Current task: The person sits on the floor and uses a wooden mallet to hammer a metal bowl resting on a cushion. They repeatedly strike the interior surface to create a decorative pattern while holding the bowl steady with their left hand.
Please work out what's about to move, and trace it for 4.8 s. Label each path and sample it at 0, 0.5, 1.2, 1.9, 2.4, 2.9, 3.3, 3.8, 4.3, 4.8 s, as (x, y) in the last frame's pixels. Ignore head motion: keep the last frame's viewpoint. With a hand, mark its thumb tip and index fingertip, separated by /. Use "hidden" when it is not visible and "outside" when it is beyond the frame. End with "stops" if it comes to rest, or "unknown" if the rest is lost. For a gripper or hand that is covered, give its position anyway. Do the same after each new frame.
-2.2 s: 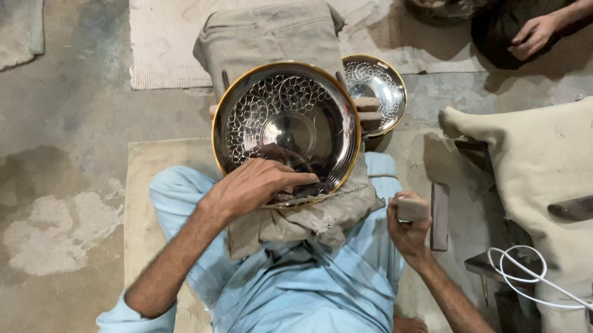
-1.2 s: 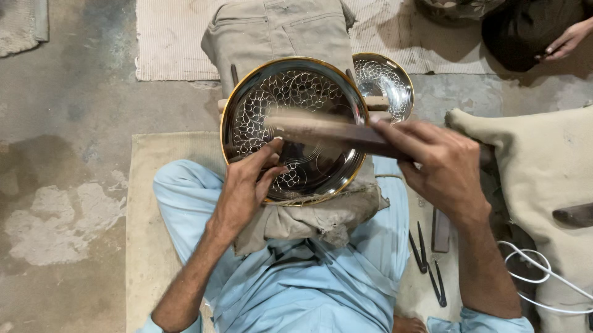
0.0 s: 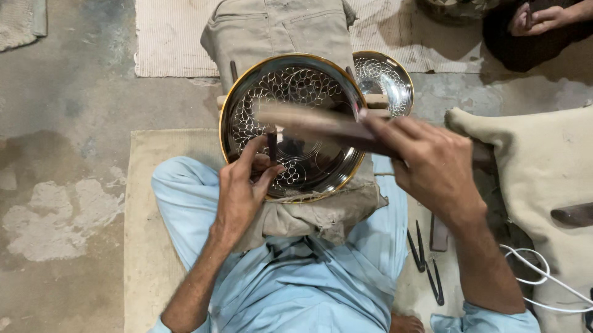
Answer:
long wooden mallet stick: (366, 135) (380, 168) (412, 213) (355, 107) (356, 120) (374, 136) (367, 178) (395, 173) (350, 103) (352, 116)
small dark metal chisel: (272, 149) (318, 172) (319, 177) (267, 158) (278, 153) (289, 153) (311, 173) (276, 154) (270, 157) (266, 157)
left hand: (280, 168)/(269, 138) (293, 185)/(321, 162) (286, 185)/(323, 167) (281, 172)/(261, 145) (282, 173)/(274, 143) (291, 177)/(292, 144) (294, 189)/(321, 161) (279, 174)/(273, 141) (276, 175)/(262, 142) (278, 175)/(260, 144)
right hand: (391, 147)/(370, 108) (396, 204)/(399, 176) (384, 222)/(391, 209) (380, 143)/(376, 95) (385, 140)/(370, 104) (395, 168)/(397, 132) (393, 210)/(401, 175) (396, 207)/(412, 172) (378, 138)/(377, 95) (368, 129)/(349, 100)

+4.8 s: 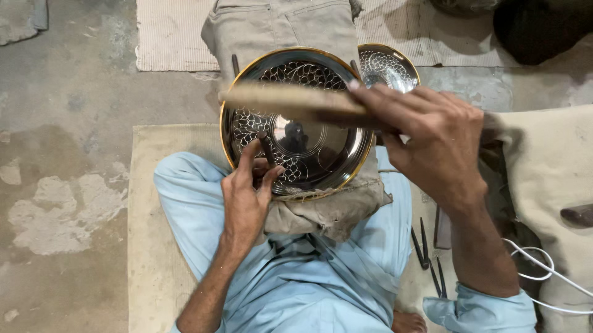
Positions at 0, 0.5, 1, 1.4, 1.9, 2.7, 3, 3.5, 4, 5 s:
long wooden mallet stick: (357, 110) (361, 118) (372, 119) (428, 179) (437, 185) (356, 123) (370, 123) (373, 125) (380, 99) (425, 173)
small dark metal chisel: (268, 151) (262, 156) (300, 157) (321, 165) (321, 170) (269, 155) (268, 157) (277, 153) (290, 153) (323, 170)
left hand: (280, 170)/(262, 138) (279, 171)/(257, 143) (300, 176)/(309, 144) (292, 179)/(322, 155) (282, 180)/(322, 158) (283, 169)/(263, 142) (286, 170)/(266, 153) (287, 171)/(270, 144) (292, 173)/(287, 141) (298, 186)/(323, 160)
right hand: (373, 124)/(354, 93) (373, 119)/(343, 99) (381, 166)/(405, 129) (402, 206)/(418, 185) (394, 209)/(408, 192) (397, 148)/(388, 107) (375, 118)/(344, 95) (382, 129)/(359, 92) (399, 145)/(406, 98) (400, 203)/(415, 175)

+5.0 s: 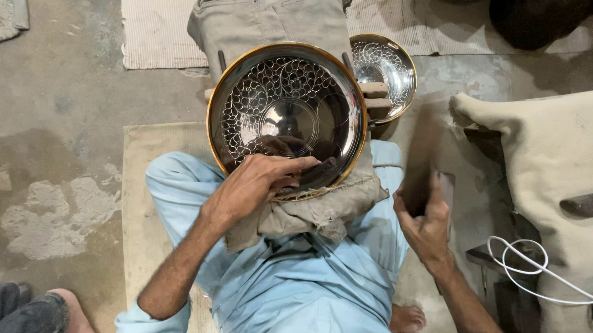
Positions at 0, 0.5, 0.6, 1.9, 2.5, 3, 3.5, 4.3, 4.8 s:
long wooden mallet stick: (422, 166) (383, 147) (380, 138) (340, 101) (375, 169) (373, 158) (367, 130) (349, 110) (369, 120)
small dark metal chisel: (317, 167) (262, 148) (256, 152) (283, 150) (313, 165) (303, 157) (265, 153) (265, 157) (278, 151)
left hand: (292, 184)/(317, 157) (272, 169)/(259, 135) (270, 170)/(252, 139) (291, 168)/(282, 133) (294, 182)/(325, 155) (292, 177)/(309, 145) (278, 169)/(258, 138) (280, 170)/(252, 141) (286, 170)/(272, 139)
right hand: (397, 198)/(411, 170) (392, 187)/(404, 150) (389, 176)/(403, 137) (372, 141)/(385, 102) (402, 190)/(405, 165) (395, 182)/(401, 163) (391, 162)/(392, 123) (366, 112)/(330, 87) (391, 128)/(364, 98)

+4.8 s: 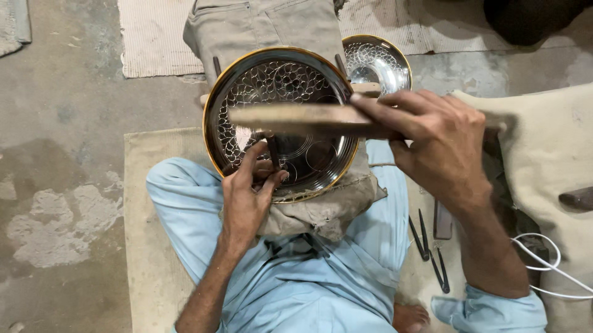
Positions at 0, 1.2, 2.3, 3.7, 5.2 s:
long wooden mallet stick: (361, 121) (372, 197) (415, 174) (336, 113) (354, 136)
small dark metal chisel: (274, 154) (313, 179) (315, 170) (267, 156) (296, 156)
left hand: (283, 173)/(268, 142) (289, 186)/(321, 169) (292, 184)/(324, 160) (282, 172)/(262, 140) (290, 178)/(296, 142)
right hand: (385, 128)/(355, 100) (393, 225)/(398, 196) (377, 213)/(393, 187) (382, 145)/(362, 97) (388, 167)/(389, 143)

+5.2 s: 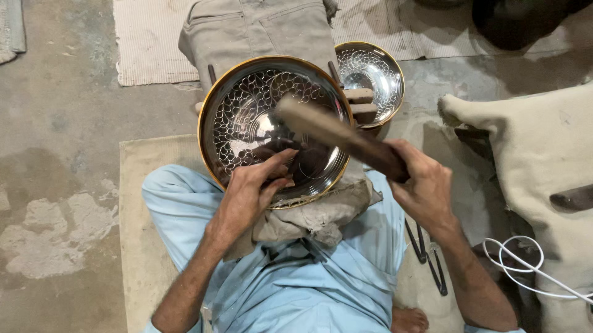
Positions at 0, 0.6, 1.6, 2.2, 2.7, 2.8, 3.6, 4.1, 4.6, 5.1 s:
long wooden mallet stick: (350, 140) (404, 171) (390, 192) (383, 184) (357, 143) (383, 113) (318, 92) (323, 124) (343, 136) (359, 150)
small dark metal chisel: (293, 161) (310, 173) (304, 160) (313, 173) (289, 160) (284, 157) (267, 159) (278, 157) (292, 158) (299, 165)
left hand: (287, 182)/(293, 147) (282, 194)/(310, 161) (294, 182)/(307, 147) (289, 181)/(319, 163) (284, 179)/(290, 147) (282, 177)/(283, 143) (281, 175)/(265, 146) (281, 174)/(272, 142) (285, 178)/(288, 144) (292, 186)/(305, 152)
right hand: (384, 171)/(385, 147) (384, 203)/(390, 185) (388, 222)/(402, 201) (394, 203)/(402, 184) (389, 165)/(383, 132) (384, 156)/(390, 112) (366, 128)/(349, 78) (368, 133)/(341, 103) (390, 159)/(374, 123) (395, 179)/(395, 150)

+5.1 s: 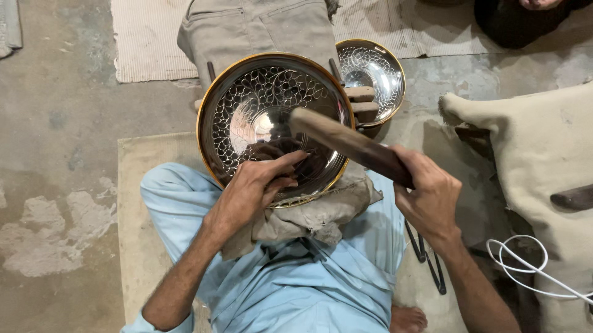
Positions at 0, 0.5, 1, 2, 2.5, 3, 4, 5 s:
long wooden mallet stick: (359, 149) (369, 170) (377, 182) (389, 190) (371, 199) (383, 187) (400, 98) (338, 113)
small dark metal chisel: (300, 163) (308, 170) (311, 173) (309, 162) (312, 178) (311, 168) (294, 151) (261, 155)
left hand: (293, 184)/(306, 150) (292, 189)/(314, 158) (282, 191)/(316, 160) (292, 181)/(311, 149) (288, 186)/(319, 168) (293, 181)/(320, 159) (285, 170)/(290, 139) (277, 168)/(255, 142)
right hand: (396, 178)/(396, 149) (394, 194)/(397, 172) (390, 207)/(393, 189) (386, 224)/(402, 200) (385, 223)/(395, 204) (385, 224)/(402, 196) (382, 155)/(391, 113) (379, 126)/(349, 91)

